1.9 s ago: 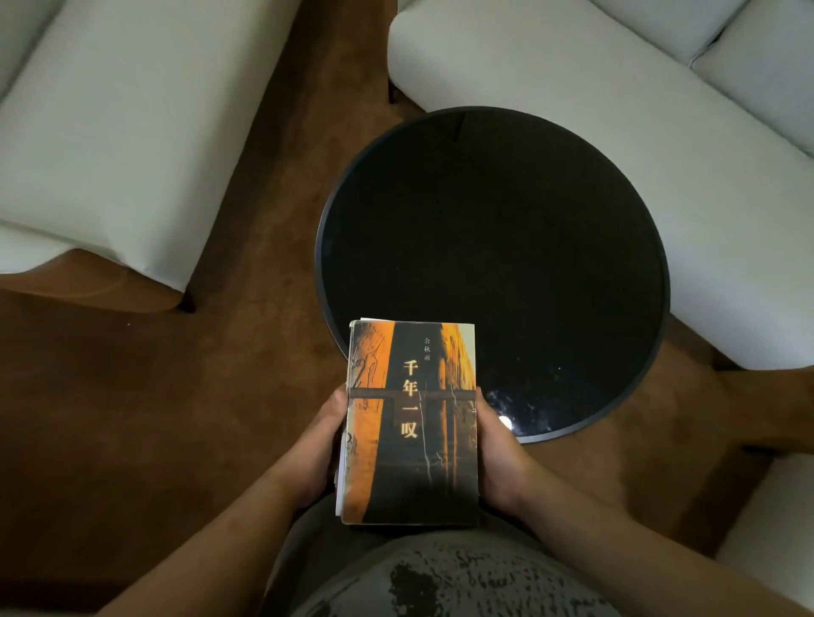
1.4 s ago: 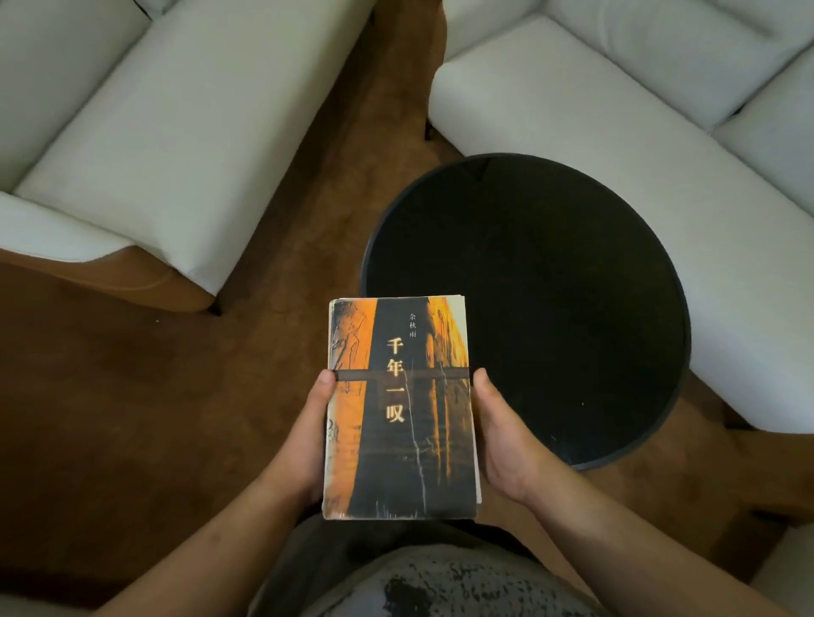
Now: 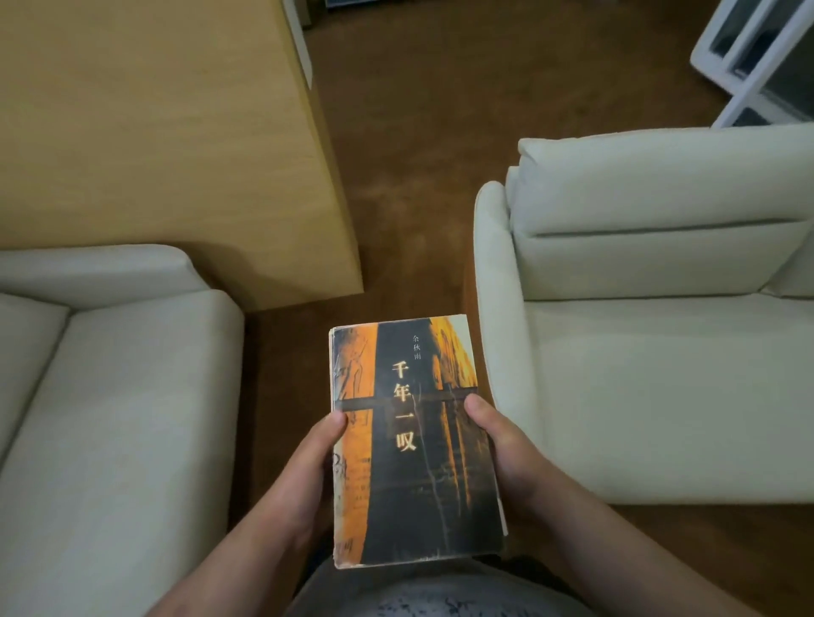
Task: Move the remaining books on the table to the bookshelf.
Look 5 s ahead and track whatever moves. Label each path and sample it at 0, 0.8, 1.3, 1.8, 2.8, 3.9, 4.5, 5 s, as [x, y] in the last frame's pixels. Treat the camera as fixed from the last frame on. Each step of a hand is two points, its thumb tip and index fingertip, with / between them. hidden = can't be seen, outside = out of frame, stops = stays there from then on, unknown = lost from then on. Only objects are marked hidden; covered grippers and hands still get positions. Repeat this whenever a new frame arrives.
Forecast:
stack of books: [415, 439] [358, 153] [417, 74] [436, 26] outside outside outside outside
black and orange book (千年一叹): [415, 439] [358, 153] [417, 74] [436, 26] outside outside outside outside
left hand: [351, 407]/[379, 416] [314, 108]/[337, 150] [391, 58]/[399, 77] [415, 11]/[422, 39] outside outside outside outside/[235, 13]
right hand: [466, 398]/[433, 417] [391, 133]/[376, 154] [443, 54]/[431, 76] [455, 7]/[445, 24] outside outside outside outside/[219, 12]

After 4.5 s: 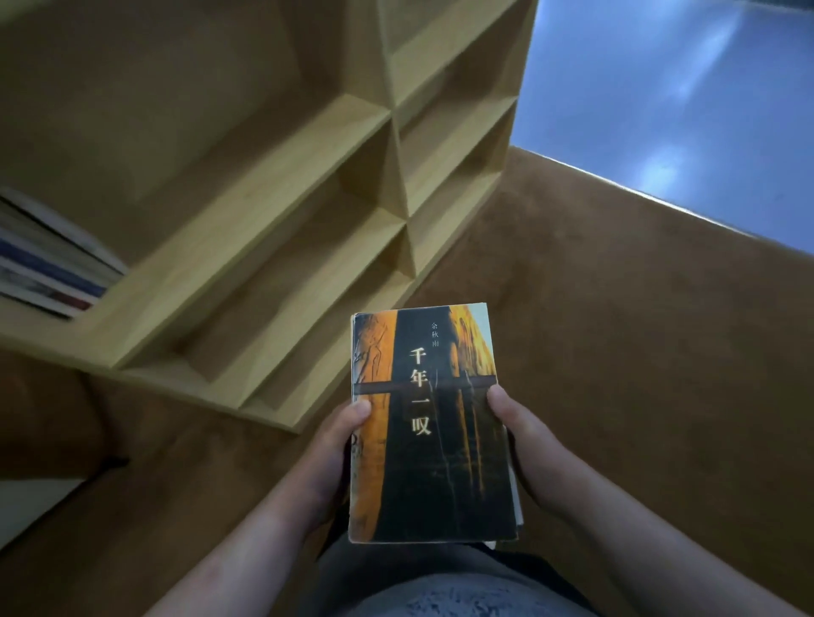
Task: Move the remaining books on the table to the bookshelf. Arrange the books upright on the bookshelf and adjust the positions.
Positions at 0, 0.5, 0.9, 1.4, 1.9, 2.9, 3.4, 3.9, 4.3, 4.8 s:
stack of books: [430, 422] [351, 345] [279, 270] [218, 157] [188, 158] [187, 192] [168, 202] [125, 216] [120, 216] [113, 212]
orange book with black band: hidden hidden hidden hidden hidden hidden [244, 231] [208, 240] [202, 243] [186, 245]
white book with scales drawing (法律的悖论): hidden hidden hidden hidden hidden hidden [236, 236] [193, 248] [187, 249] [172, 251]
black and orange book (千年一叹): [430, 422] [342, 336] [259, 251] [185, 106] [176, 130] [227, 220] [199, 236] [144, 245] [128, 238] [106, 233]
left hand: [376, 403]/[400, 415] [301, 346]/[320, 350] [233, 278]/[264, 290] [193, 166]/[176, 163] [177, 183]/[176, 174] [212, 203]/[166, 191] [172, 211]/[120, 193] [117, 231]/[33, 213] [147, 228]/[74, 192] [160, 232]/[76, 199]
right hand: [483, 378]/[451, 411] [367, 315]/[372, 333] [287, 231]/[299, 254] [227, 125]/[231, 144] [207, 148]/[201, 144] [217, 179]/[181, 152] [188, 209]/[166, 166] [144, 226]/[132, 203] [149, 228]/[122, 188] [140, 232]/[111, 180]

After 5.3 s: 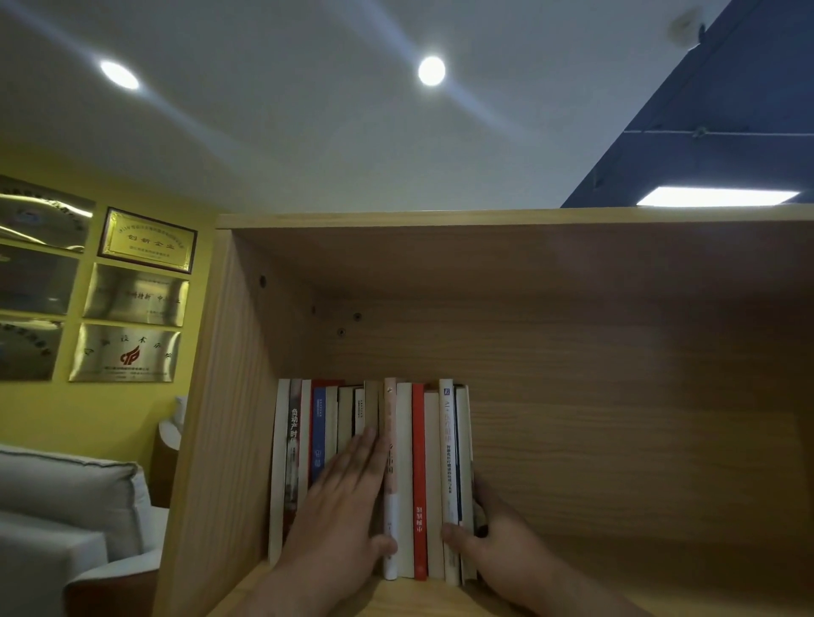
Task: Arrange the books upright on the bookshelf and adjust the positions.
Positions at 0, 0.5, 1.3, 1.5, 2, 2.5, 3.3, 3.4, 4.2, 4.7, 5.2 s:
white and blue book (活着): [466, 473] [469, 488] [540, 483] [521, 506] [485, 503] [470, 499] [466, 489] stops
orange book with black band: [432, 483] [477, 480] [477, 480] [477, 480] [477, 480] [477, 480] [477, 480] [473, 507] [469, 532] [463, 547] [426, 530]
white book with scales drawing (法律的悖论): [404, 480] [445, 481] stops
black and orange book (千年一叹): [373, 413] [394, 462] stops
left hand: [407, 526]/[384, 421] [412, 520]/[443, 450] [475, 469]/[469, 456] [471, 470]/[470, 467] [484, 469]/[476, 476] [438, 517]/[434, 443] [447, 441]/[434, 367] [447, 440]/[433, 386] [433, 398]/[431, 384] [433, 405]/[425, 376] [415, 484]/[394, 453]
right hand: [437, 519]/[451, 455] [447, 529]/[458, 471] [545, 466]/[526, 472] [530, 479]/[526, 476] [470, 551]/[465, 478] [453, 556]/[457, 473] [444, 546]/[449, 488] [445, 547]/[451, 485] [445, 541]/[450, 481] [444, 545]/[455, 476] [448, 538]/[460, 474]

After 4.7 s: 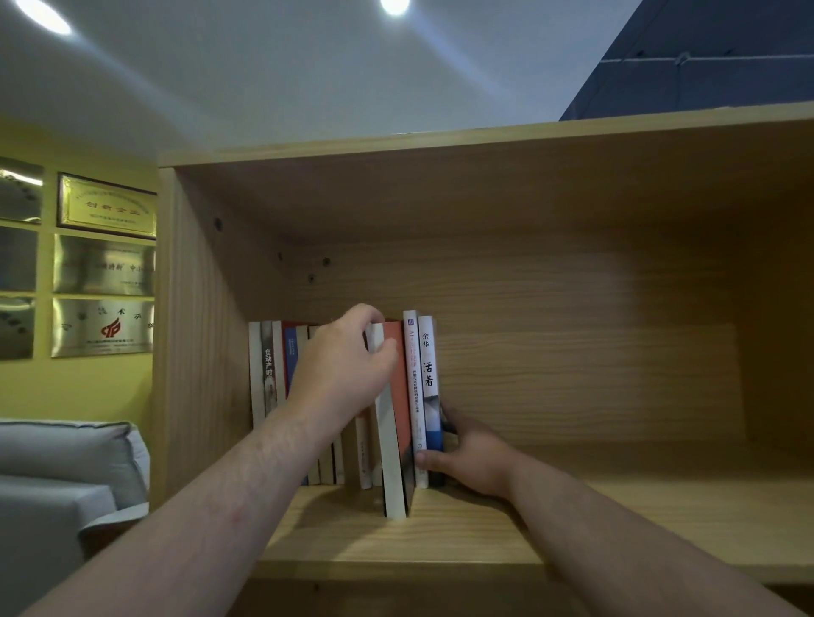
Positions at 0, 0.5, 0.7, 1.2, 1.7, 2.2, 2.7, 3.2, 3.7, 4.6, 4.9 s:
orange book with black band: [393, 417] [378, 423] [350, 435] [418, 410] [499, 360] [434, 402] [422, 394] stops
white book with scales drawing (法律的悖论): [370, 402] [370, 402] [370, 402] [370, 402] [370, 402] [370, 402] [370, 402] [377, 401] [377, 409] [346, 417] [340, 424]
left hand: [393, 330]/[385, 305] [382, 402]/[363, 379] [325, 401]/[323, 381] [378, 386]/[379, 372] [392, 405]/[385, 387] [388, 448]/[340, 361] [386, 436]/[338, 357] [393, 337]/[372, 310] [376, 324]/[378, 306] [354, 408]/[350, 377] [308, 426]/[307, 404]
right hand: [414, 455]/[425, 399] [417, 449]/[430, 398] [414, 436]/[421, 400] [439, 424]/[443, 417] [521, 387]/[526, 374] [433, 434]/[440, 407] [428, 436]/[427, 383] [424, 430]/[435, 378] [426, 429]/[440, 377] [423, 432]/[438, 380] [426, 426]/[422, 393]

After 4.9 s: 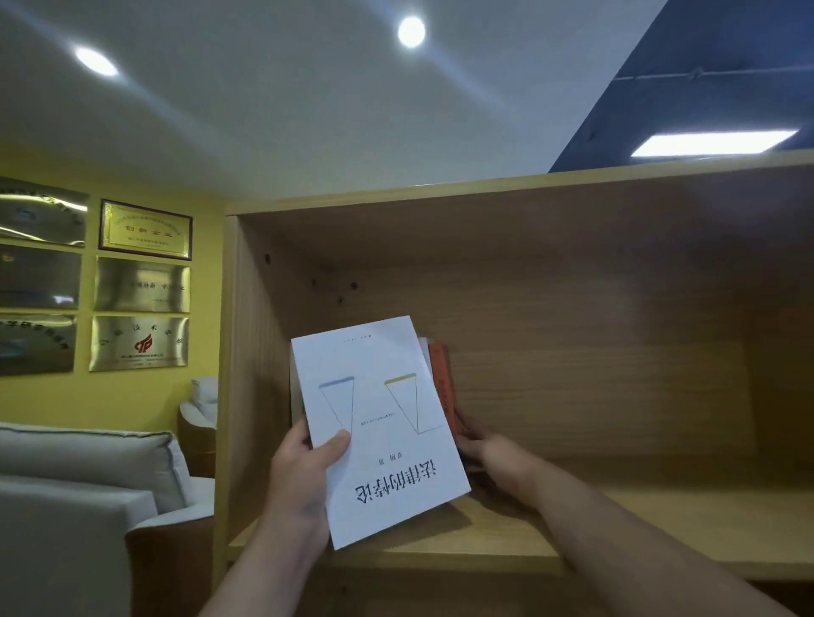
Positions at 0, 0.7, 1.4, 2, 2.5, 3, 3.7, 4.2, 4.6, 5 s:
white book with scales drawing (法律的悖论): [378, 430] [468, 399] [478, 341] [460, 397] [445, 408] stops
black and orange book (千年一叹): [370, 379] [370, 379] [370, 379] [370, 379] [370, 379] [376, 416] [366, 422] [353, 430] [413, 437] [522, 414]
left hand: [346, 433]/[345, 414] [421, 436]/[417, 425] [456, 302]/[447, 314] [392, 420]/[375, 381] [398, 427]/[367, 372] [396, 365]/[373, 329] [351, 350]/[335, 315] [348, 414]/[340, 398] [375, 427]/[377, 395] [419, 449]/[408, 391]
right hand: [447, 436]/[443, 406] [498, 391]/[497, 386] [499, 412]/[498, 361] [457, 428]/[448, 407] [449, 441]/[446, 393] [448, 437]/[456, 397] [451, 438]/[461, 396] [453, 433]/[461, 396] [452, 398]/[441, 410] [537, 408]/[536, 391]

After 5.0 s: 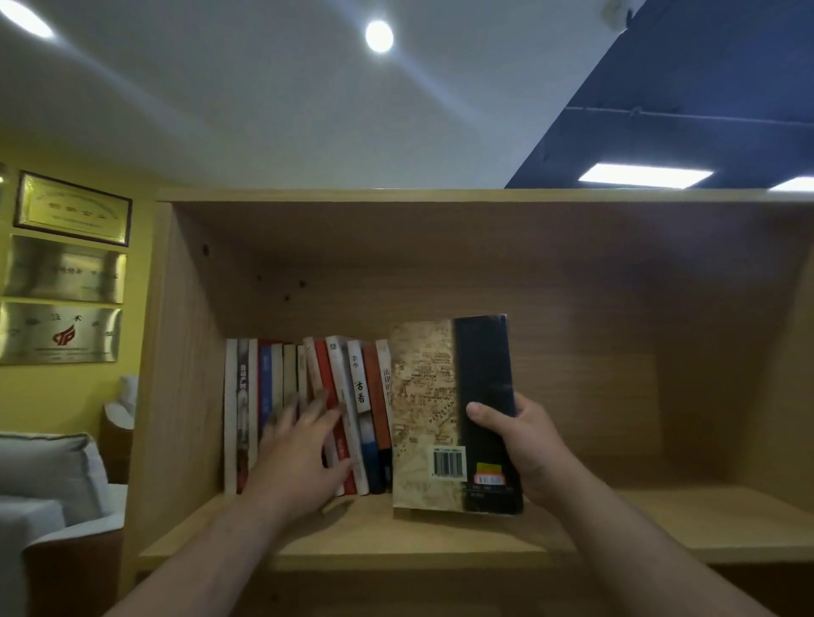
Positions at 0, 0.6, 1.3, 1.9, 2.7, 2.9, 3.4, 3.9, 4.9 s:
black and orange book (千年一叹): [454, 416] [410, 418] [400, 415] stops
dark book with brown twig pattern: [277, 382] [277, 382] [277, 382] [281, 438] [276, 431] [271, 431] [297, 424] [422, 413] [425, 402]
left hand: [356, 451]/[349, 393] [347, 470]/[340, 392] [343, 467]/[342, 394] [306, 370]/[290, 338] [293, 419]/[283, 391] [279, 431]/[273, 407] [277, 413]/[279, 393] [382, 444]/[387, 429] [394, 340]/[389, 337]
right hand: [470, 411]/[471, 395] [397, 424]/[396, 414] [391, 438]/[404, 395] [389, 455]/[403, 402] [390, 452]/[399, 404] [393, 445]/[398, 405] [403, 413]/[401, 405] [461, 400]/[445, 402] [412, 433]/[418, 399]

